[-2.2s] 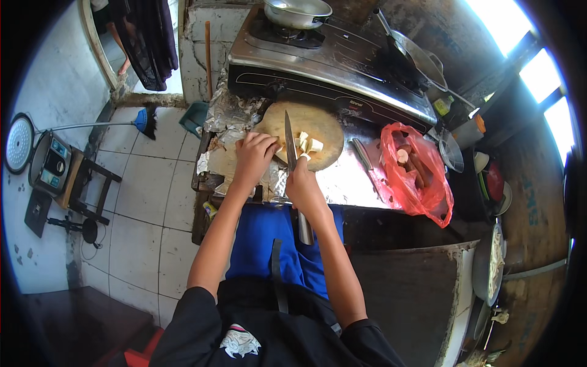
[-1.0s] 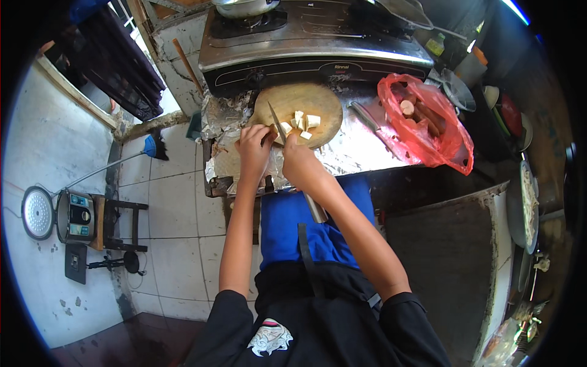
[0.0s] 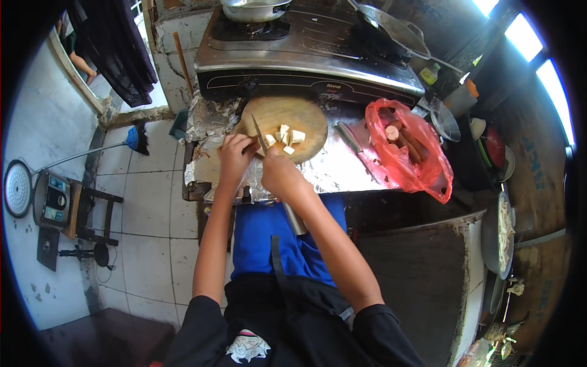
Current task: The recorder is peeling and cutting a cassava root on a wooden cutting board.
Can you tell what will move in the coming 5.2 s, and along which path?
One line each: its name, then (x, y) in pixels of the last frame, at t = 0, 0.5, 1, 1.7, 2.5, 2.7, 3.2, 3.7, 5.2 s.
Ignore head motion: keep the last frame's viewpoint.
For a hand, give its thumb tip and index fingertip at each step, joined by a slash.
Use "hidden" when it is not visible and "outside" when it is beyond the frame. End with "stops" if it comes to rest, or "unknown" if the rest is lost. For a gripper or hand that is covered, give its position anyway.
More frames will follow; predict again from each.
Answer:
large steel chef's knife: (263, 145) (262, 151) (259, 145) (258, 146) (261, 144) (261, 146) (254, 146) (300, 147) (312, 147)
peeled cassava piece: (258, 144) (257, 150) (252, 144) (252, 146) (254, 144) (255, 146) (250, 145) (259, 139) (275, 136)
left hand: (258, 147)/(254, 142) (256, 152)/(253, 146) (254, 147)/(251, 141) (252, 148)/(251, 143) (252, 145)/(251, 142) (253, 146)/(253, 143) (246, 144)/(246, 141) (257, 135)/(256, 128) (272, 130)/(280, 132)
right hand: (274, 169)/(274, 163) (268, 178)/(271, 167) (266, 170)/(270, 162) (262, 174)/(267, 164) (267, 175)/(272, 165) (265, 177)/(270, 164) (253, 170)/(262, 159) (295, 167)/(301, 167) (306, 167)/(299, 161)

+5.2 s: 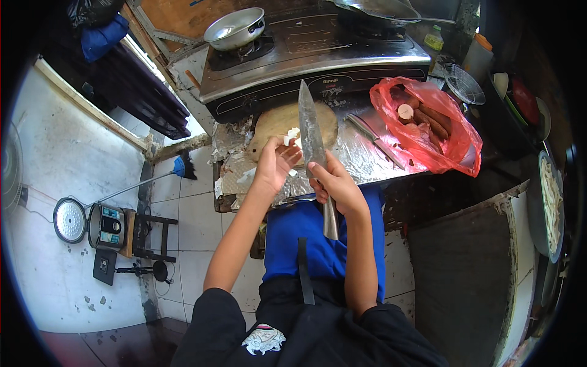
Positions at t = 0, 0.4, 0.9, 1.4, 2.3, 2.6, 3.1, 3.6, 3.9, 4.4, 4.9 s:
large steel chef's knife: (314, 145) (318, 144) (342, 139) (342, 139) (321, 151) (308, 156) (291, 153) (283, 148) stops
peeled cassava piece: (286, 141) (281, 148) (281, 145) (278, 144) (273, 143) (274, 143) (278, 147) stops
small cassava slice: (293, 172) (293, 172) (293, 172) (289, 164) (291, 149) (291, 149) hidden hidden hidden hidden hidden
left hand: (281, 137)/(291, 137) (274, 139)/(281, 139) (282, 152)/(282, 150) (296, 161)/(290, 157) (276, 143)/(274, 139) (272, 143)/(272, 136) (280, 149)/(276, 140) (277, 151)/(275, 148) stops
right hand: (310, 164)/(306, 160) (312, 161)/(317, 161) (336, 155)/(340, 153) (334, 157)/(340, 152) (315, 168)/(319, 166) (303, 172)/(308, 171) (294, 173)/(299, 167) (290, 164)/(295, 159) (290, 167)/(294, 161) (293, 171)/(296, 167) (292, 165)/(295, 154)

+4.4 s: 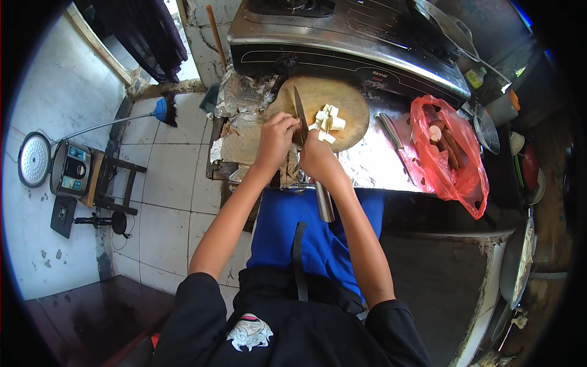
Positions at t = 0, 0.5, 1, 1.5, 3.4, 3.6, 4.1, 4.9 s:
right hand: (308, 153)/(312, 149) (309, 146)/(315, 135) (305, 148)/(312, 138) (304, 143)/(311, 136) (303, 151)/(307, 145) (306, 145)/(309, 138) (304, 146)/(307, 142) (304, 143)/(306, 136)

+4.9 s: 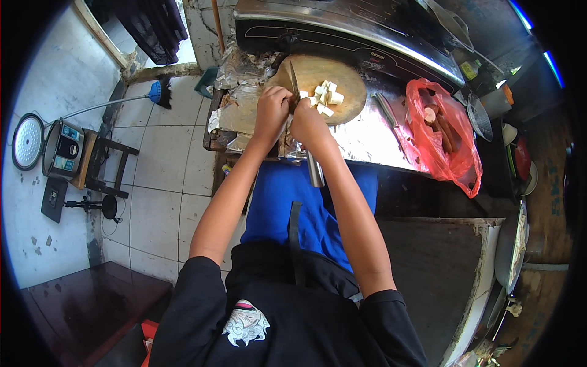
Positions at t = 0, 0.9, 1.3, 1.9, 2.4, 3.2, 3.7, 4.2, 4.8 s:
large steel chef's knife: (296, 93) (307, 103) (367, 118) (360, 115) (334, 106) (321, 113) (310, 103) (299, 101) (294, 102)
left hand: (288, 100)/(289, 100) (281, 76)/(311, 80) (312, 75)/(315, 73) (303, 86)/(294, 79) (305, 91)/(293, 91) (285, 103)/(281, 87) (286, 103)/(290, 87) (286, 101)/(285, 94) (284, 100)/(283, 95)
right hand: (300, 119)/(302, 113) (307, 119)/(304, 112) (358, 127)/(356, 127) (350, 131)/(350, 129) (323, 126)/(325, 125) (312, 132)/(319, 132) (306, 123)/(315, 119) (297, 124)/(306, 117) (296, 125)/(300, 122)

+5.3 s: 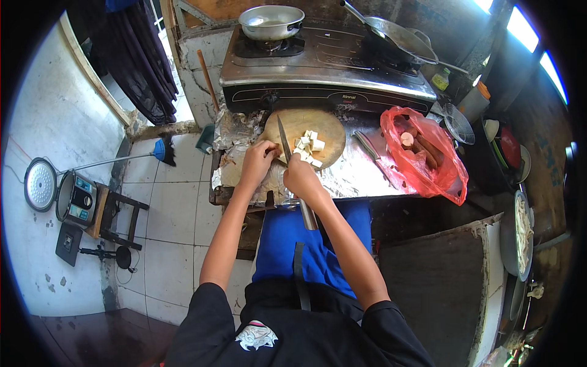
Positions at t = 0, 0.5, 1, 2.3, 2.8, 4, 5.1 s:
large steel chef's knife: (286, 150) (285, 148) (285, 153) (288, 147) (283, 147) (307, 149) (376, 160)
left hand: (279, 152)/(275, 149) (278, 150)/(273, 148) (280, 154)/(276, 145) (278, 149)/(275, 146) (277, 149)/(274, 146) (265, 132)/(273, 131) (290, 139)/(273, 127)
right hand: (290, 168)/(295, 166) (289, 170)/(294, 163) (289, 176)/(294, 171) (290, 165)/(295, 161) (285, 168)/(291, 161) (305, 168)/(305, 164) (365, 171)/(364, 164)

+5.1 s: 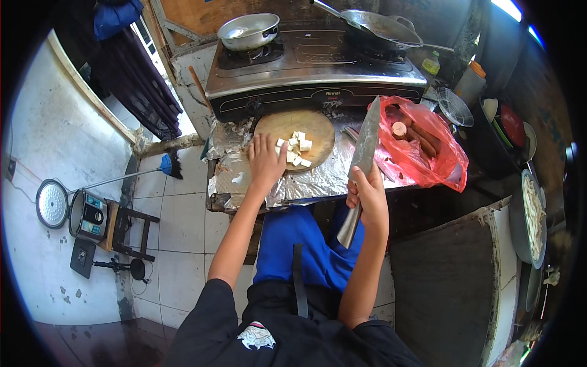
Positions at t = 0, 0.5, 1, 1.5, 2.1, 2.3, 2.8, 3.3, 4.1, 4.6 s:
large steel chef's knife: (364, 154) (362, 154) (378, 156) (379, 162) (434, 174) (416, 175) (366, 278) (379, 231) (360, 233) (358, 232)
thick round cassava chunk: (305, 145) (310, 142) (330, 134) stops
handful of cut cassava pieces: (293, 149) (299, 149) (305, 145) (303, 152) (297, 132) (422, 109) hidden hidden hidden hidden
left hand: (282, 143)/(266, 133) (314, 145)/(307, 138) (320, 156)/(311, 137) (314, 154)/(305, 150) (286, 104)/(281, 116) (395, 70)/(387, 84) (552, 171)/(539, 177) (408, 109)/(408, 114) (302, 163)/(293, 142) (288, 150)/(268, 136)
right hand: (353, 167)/(353, 160) (353, 168)/(353, 161) (366, 167)/(366, 166) (369, 173)/(369, 172) (418, 181)/(418, 178) (407, 187)/(407, 180) (389, 226)/(392, 228) (368, 241)/(368, 243) (354, 242)/(352, 247) (353, 241)/(351, 247)

